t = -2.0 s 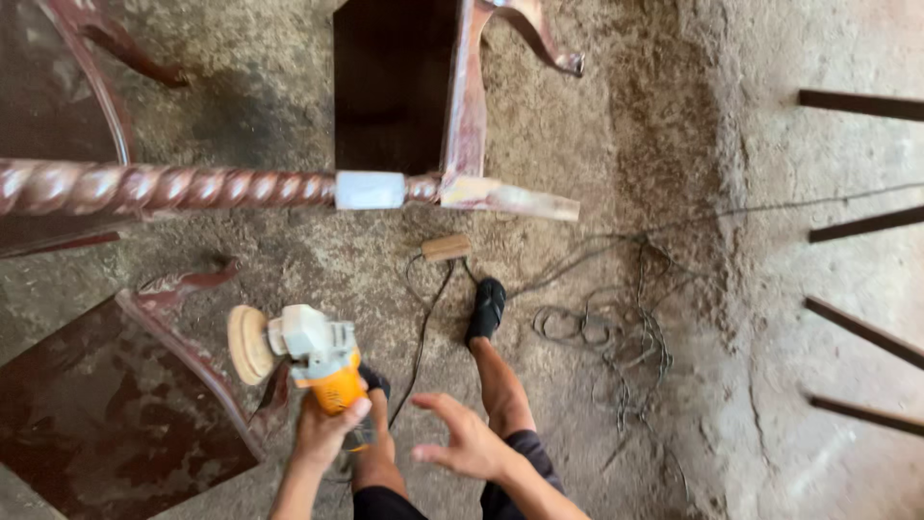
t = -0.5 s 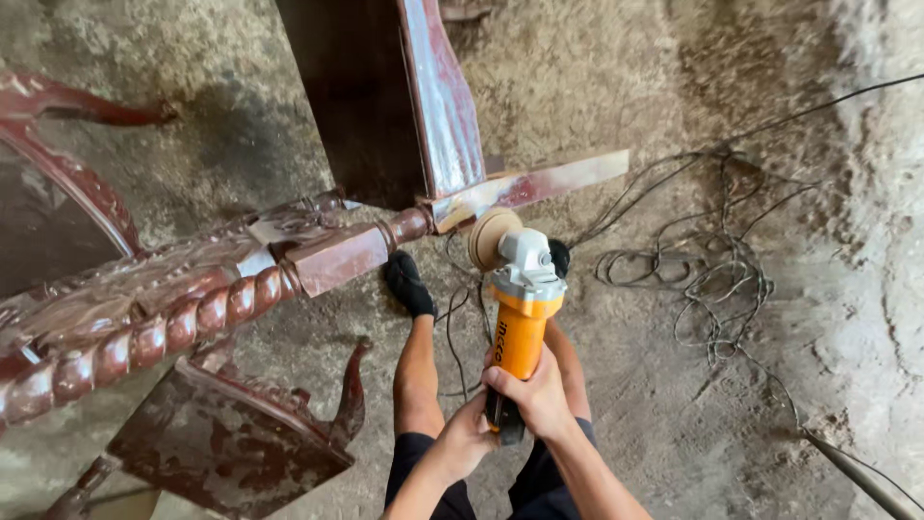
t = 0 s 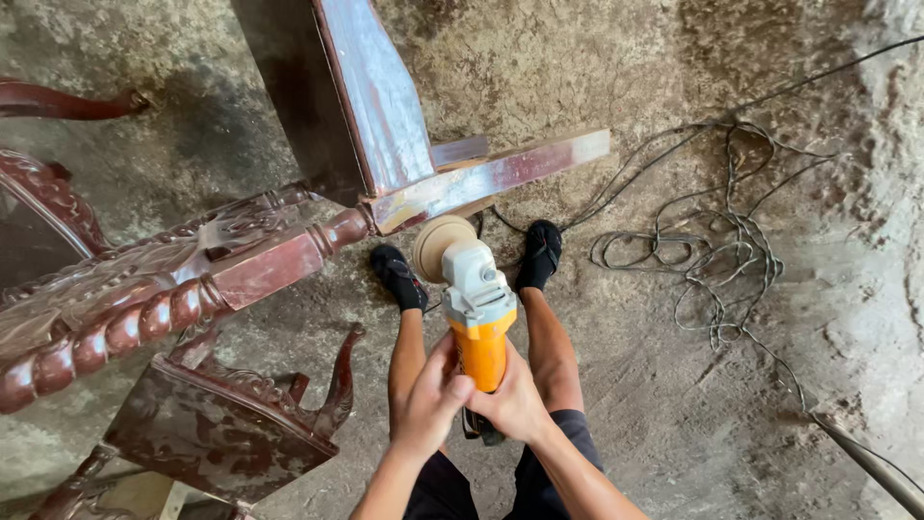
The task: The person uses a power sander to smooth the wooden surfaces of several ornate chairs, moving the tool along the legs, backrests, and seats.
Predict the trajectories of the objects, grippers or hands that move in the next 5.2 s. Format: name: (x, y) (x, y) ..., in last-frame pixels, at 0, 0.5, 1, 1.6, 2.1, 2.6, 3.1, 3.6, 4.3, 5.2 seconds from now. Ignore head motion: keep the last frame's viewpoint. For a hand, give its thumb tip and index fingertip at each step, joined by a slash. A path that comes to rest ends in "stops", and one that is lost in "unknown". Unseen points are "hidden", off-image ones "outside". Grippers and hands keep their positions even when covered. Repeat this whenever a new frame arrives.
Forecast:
orange angle grinder with sanding disc: (476, 311) (448, 292) (444, 288) (444, 286) (436, 288) (438, 281) (454, 271) (481, 252) (484, 246) (503, 239)
left hand: (467, 373)/(461, 326) (468, 349)/(442, 303) (461, 341)/(434, 299) (463, 338)/(435, 298) (465, 339)/(436, 299) (460, 331)/(428, 292) (472, 324)/(442, 288) (496, 305)/(471, 267) (500, 297)/(473, 263) (520, 287)/(491, 253)
right hand: (454, 387)/(465, 334) (437, 369)/(443, 325) (432, 368)/(440, 323) (433, 361)/(439, 316) (434, 365)/(444, 320) (430, 358)/(442, 311) (438, 345)/(447, 303) (463, 323)/(468, 283) (471, 318)/(480, 280) (492, 305)/(497, 277)

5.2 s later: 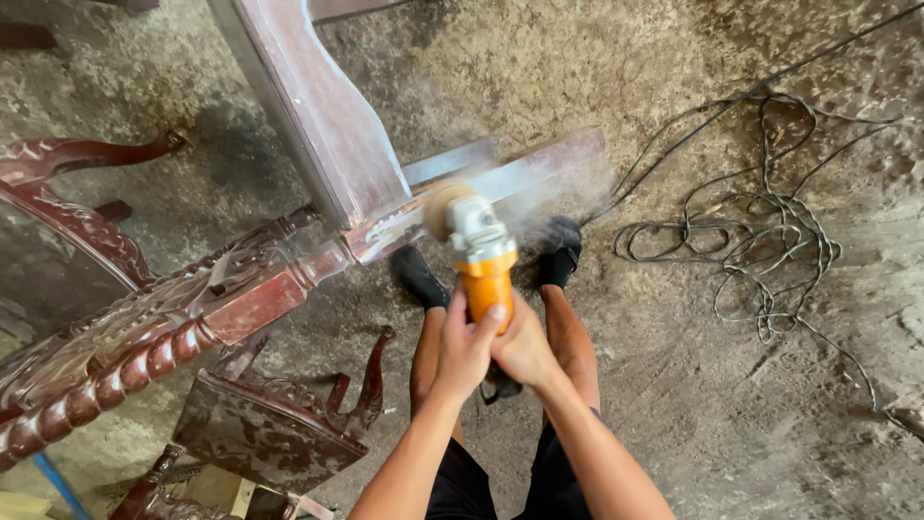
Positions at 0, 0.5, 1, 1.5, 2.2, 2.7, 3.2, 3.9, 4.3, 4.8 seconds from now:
orange angle grinder with sanding disc: (482, 256) (427, 303) (435, 286) (467, 270) (480, 278) (457, 288) (425, 312) (467, 281) (454, 286) (445, 291)
left hand: (499, 303)/(475, 268) (451, 358)/(422, 315) (454, 342)/(426, 299) (480, 324)/(452, 283) (494, 334)/(467, 292) (475, 345)/(447, 305) (446, 367)/(421, 328) (482, 337)/(455, 297) (476, 340)/(445, 303) (471, 346)/(442, 309)
right hand: (470, 323)/(478, 293) (423, 383)/(435, 335) (427, 360)/(441, 314) (452, 341)/(462, 299) (463, 353)/(471, 304) (444, 362)/(457, 320) (426, 386)/(440, 344) (452, 357)/(464, 308) (451, 358)/(460, 312) (447, 368)/(458, 323)

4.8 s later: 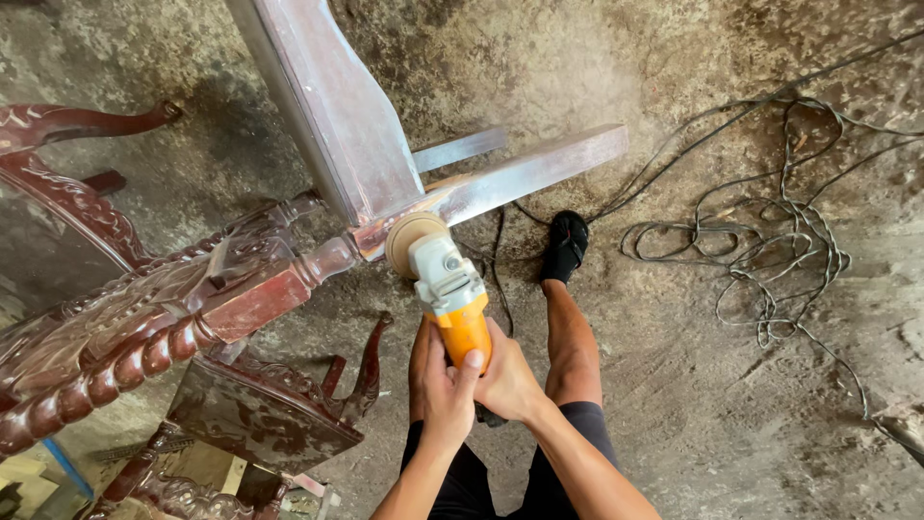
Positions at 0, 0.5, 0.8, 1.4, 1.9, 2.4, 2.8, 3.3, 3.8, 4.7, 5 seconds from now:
orange angle grinder with sanding disc: (452, 293) (463, 281) (469, 268) (456, 280) (485, 268) (474, 276) (440, 288) (432, 288) (445, 305) (597, 245) (656, 203)
left hand: (477, 353)/(447, 311) (485, 343)/(456, 297) (495, 326)/(458, 282) (485, 337)/(450, 293) (506, 323)/(475, 282) (495, 332)/(465, 290) (464, 350)/(431, 305) (455, 357)/(428, 310) (464, 368)/(439, 319) (658, 330)/(591, 273) (727, 308)/(658, 242)
right hand: (452, 374)/(464, 326) (456, 362)/(467, 309) (465, 347)/(478, 303) (454, 359)/(467, 313) (476, 344)/(488, 296) (470, 353)/(481, 305) (438, 371)/(446, 318) (432, 372)/(447, 325) (438, 387)/(444, 332) (614, 347)/(607, 299) (674, 316)/(668, 275)

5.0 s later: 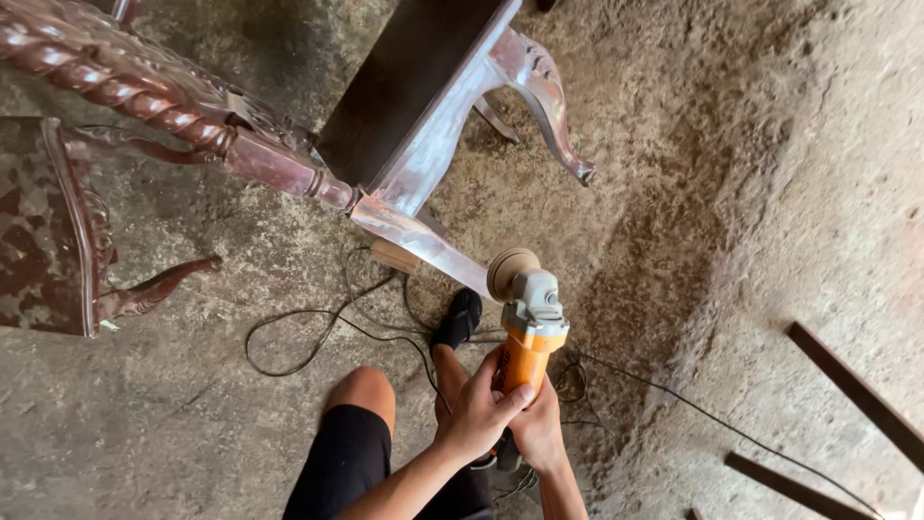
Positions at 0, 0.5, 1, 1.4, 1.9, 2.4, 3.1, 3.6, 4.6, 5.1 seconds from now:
orange angle grinder with sanding disc: (531, 326) (475, 343) (465, 233) (453, 208) (450, 207) (448, 208) (446, 204) (452, 206) stops
left hand: (530, 389)/(515, 347) (476, 411)/(475, 356) (485, 280)/(463, 249) (470, 247)/(443, 223) (468, 246)/(442, 220) stops
right hand: (495, 387)/(505, 367) (456, 414)/(468, 379) (472, 289)/(480, 259) (467, 260)/(472, 231) (463, 258)/(467, 227) (463, 260)/(468, 227) stops

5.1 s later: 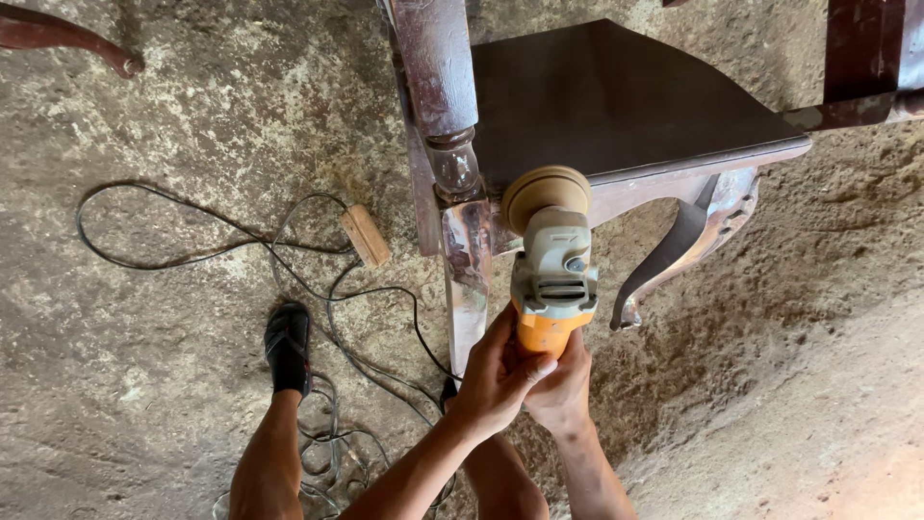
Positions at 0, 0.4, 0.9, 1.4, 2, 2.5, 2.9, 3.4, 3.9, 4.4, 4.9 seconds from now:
orange angle grinder with sanding disc: (553, 287) (551, 292) (543, 299) (555, 302) (551, 298) (552, 287) (560, 289) (587, 316) (547, 306) stops
left hand: (553, 360)/(538, 296) (552, 359)/(538, 300) (545, 364)/(531, 306) (554, 366)/(538, 306) (556, 363)/(540, 303) (556, 361)/(538, 298) (562, 358)/(541, 295) (588, 381)/(566, 325) (578, 373)/(549, 326) stops
right hand: (511, 348)/(544, 320) (509, 352)/(540, 325) (505, 351)/(536, 328) (509, 358)/(535, 329) (511, 353)/(537, 330) (509, 355)/(540, 323) (512, 353)/(546, 325) (539, 375)/(562, 352) (537, 365)/(559, 337) (540, 362)/(558, 330) (537, 357)/(555, 330)

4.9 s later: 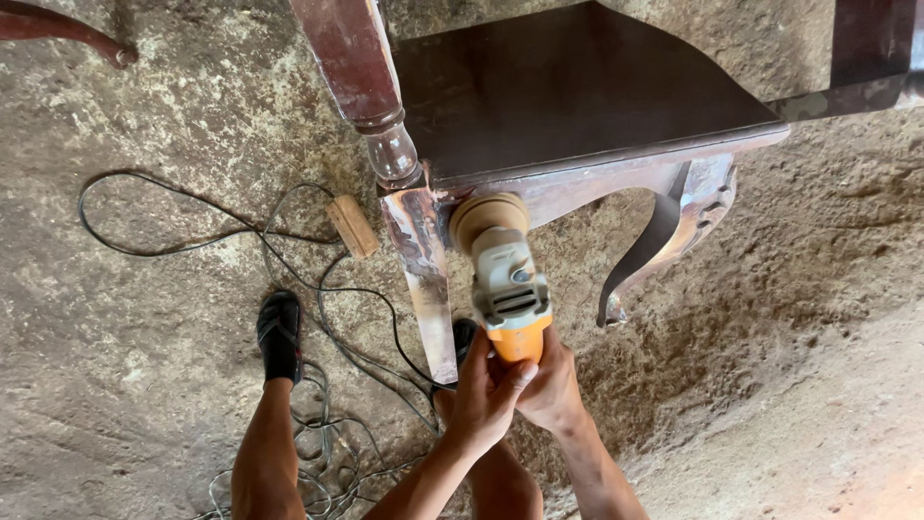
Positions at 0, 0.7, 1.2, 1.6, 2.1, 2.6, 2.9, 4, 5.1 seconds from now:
orange angle grinder with sanding disc: (510, 295) (604, 329) (506, 473) outside (470, 497) (392, 388) (321, 295) (280, 249) (259, 243)
left hand: (532, 365)/(510, 314) (585, 411)/(563, 350) outside outside outside (250, 501)/(330, 359) (149, 340)/(279, 248) (175, 238)/(277, 205) (141, 185)/(250, 193)
right hand: (497, 350)/(519, 323) (539, 391)/(555, 372) outside/(424, 513) outside outside/(350, 519) (215, 407)/(290, 384) (160, 254)/(243, 285) (170, 182)/(226, 233) (147, 155)/(210, 206)

